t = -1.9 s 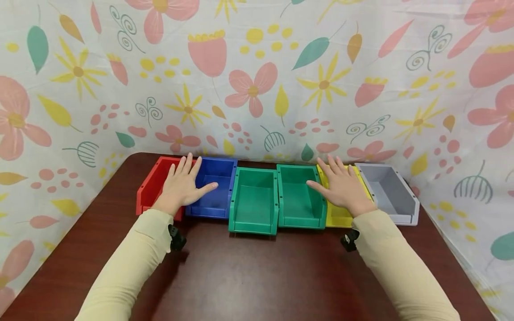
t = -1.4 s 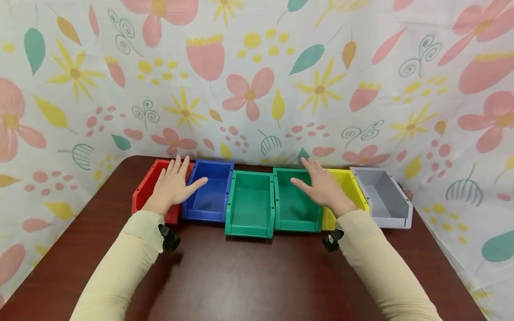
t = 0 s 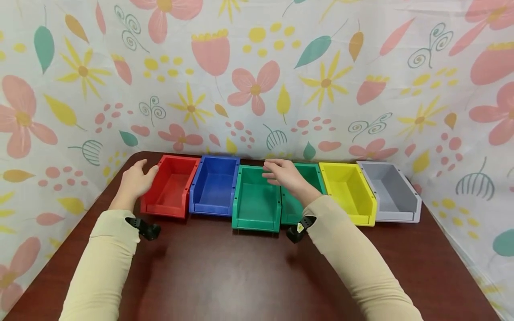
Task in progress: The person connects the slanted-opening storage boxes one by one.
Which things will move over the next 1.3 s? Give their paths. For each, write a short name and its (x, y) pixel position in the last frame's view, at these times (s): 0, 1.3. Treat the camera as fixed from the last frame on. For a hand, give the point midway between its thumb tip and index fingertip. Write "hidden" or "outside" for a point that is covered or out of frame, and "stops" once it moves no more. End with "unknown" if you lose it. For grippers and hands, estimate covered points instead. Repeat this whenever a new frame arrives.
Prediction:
right hand: (273, 162) (243, 157)

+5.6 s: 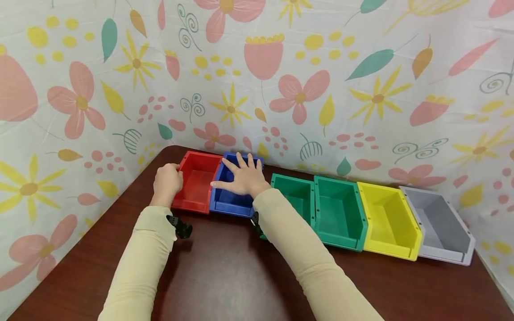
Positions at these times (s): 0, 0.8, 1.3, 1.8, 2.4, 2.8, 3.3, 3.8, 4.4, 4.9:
green storage bin: (290, 203) (290, 203) (290, 203) (290, 203) (290, 203) (290, 203) (289, 208) (279, 202) (278, 200) (279, 195)
left hand: (188, 168) (189, 170) (188, 170) (216, 165) (228, 170) (228, 170) (222, 170) stops

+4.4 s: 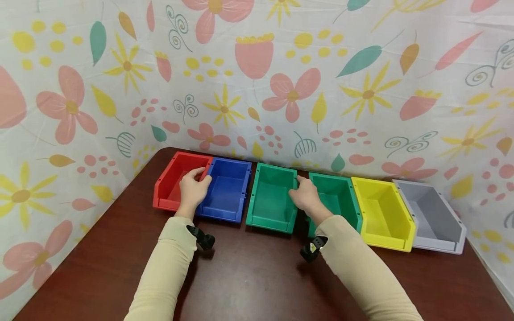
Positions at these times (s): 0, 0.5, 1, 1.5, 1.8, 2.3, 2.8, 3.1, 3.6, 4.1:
green storage bin: (273, 198) (273, 193) (273, 190) (273, 190) (273, 186) (270, 186) (270, 187) (270, 188) (270, 189) hidden
right hand: (303, 181) (305, 179) (306, 178) (304, 176) (304, 172) (302, 168) (298, 168) (282, 161) (259, 168) unknown

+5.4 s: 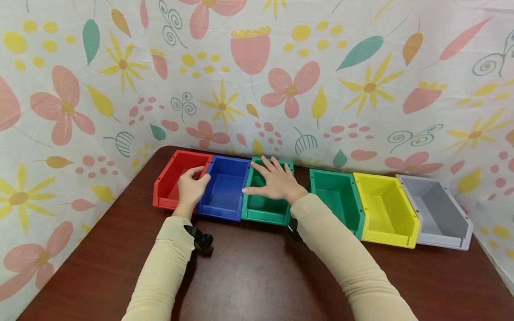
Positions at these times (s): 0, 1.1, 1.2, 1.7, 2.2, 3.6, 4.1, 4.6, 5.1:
red storage bin: (181, 179) (181, 179) (180, 179) (175, 177) (168, 176) stops
blue storage bin: (224, 188) (224, 188) (223, 188) (218, 185) (211, 184) stops
green storage bin: (268, 191) (269, 195) (268, 195) (258, 191) (258, 191) (254, 190) stops
green storage bin: (336, 201) (336, 201) (336, 201) (336, 201) (336, 201) (317, 199) (316, 198) (311, 194) (306, 192)
left hand: (214, 170) (216, 170) (215, 170) (209, 168) (203, 167) (243, 172) stops
right hand: (256, 176) (264, 175) (270, 173) (306, 171) (350, 169) (345, 188) (345, 189) (341, 188) (336, 186)

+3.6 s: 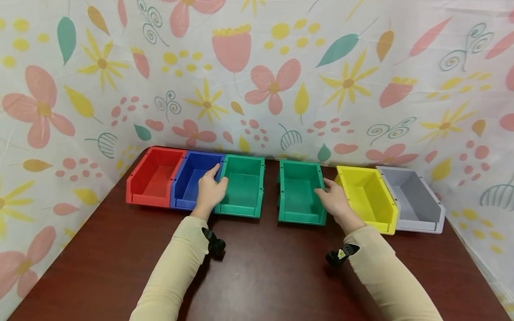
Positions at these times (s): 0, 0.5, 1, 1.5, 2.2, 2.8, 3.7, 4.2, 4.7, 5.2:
green storage bin: (302, 193) (301, 192) (297, 188) (292, 186) (289, 184) stops
right hand: (329, 182) (329, 182) (325, 181) (320, 179) (318, 177) (316, 173) (301, 158) (276, 164) unknown

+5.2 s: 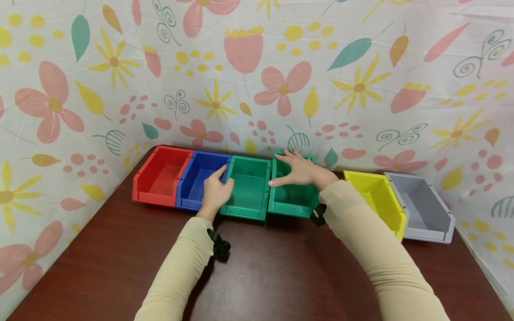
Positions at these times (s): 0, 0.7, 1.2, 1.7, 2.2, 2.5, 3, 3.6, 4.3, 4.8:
red storage bin: (162, 176) (163, 175) (164, 176) (163, 176) (164, 174) (164, 174) (162, 175) (149, 176) stops
blue storage bin: (204, 181) (204, 180) (204, 181) (204, 181) (204, 180) (204, 181) (203, 181) (191, 182) stops
green storage bin: (247, 187) (247, 187) (247, 187) (248, 188) (248, 188) (248, 187) (246, 188) (235, 188) stops
yellow storage bin: (374, 204) (374, 204) (374, 204) (374, 204) (374, 204) (374, 204) (374, 204) (374, 204) (372, 206) (351, 201)
left hand: (237, 170) (237, 171) (237, 171) (237, 171) (237, 171) (237, 171) (235, 172) (224, 172) (230, 170) (265, 176)

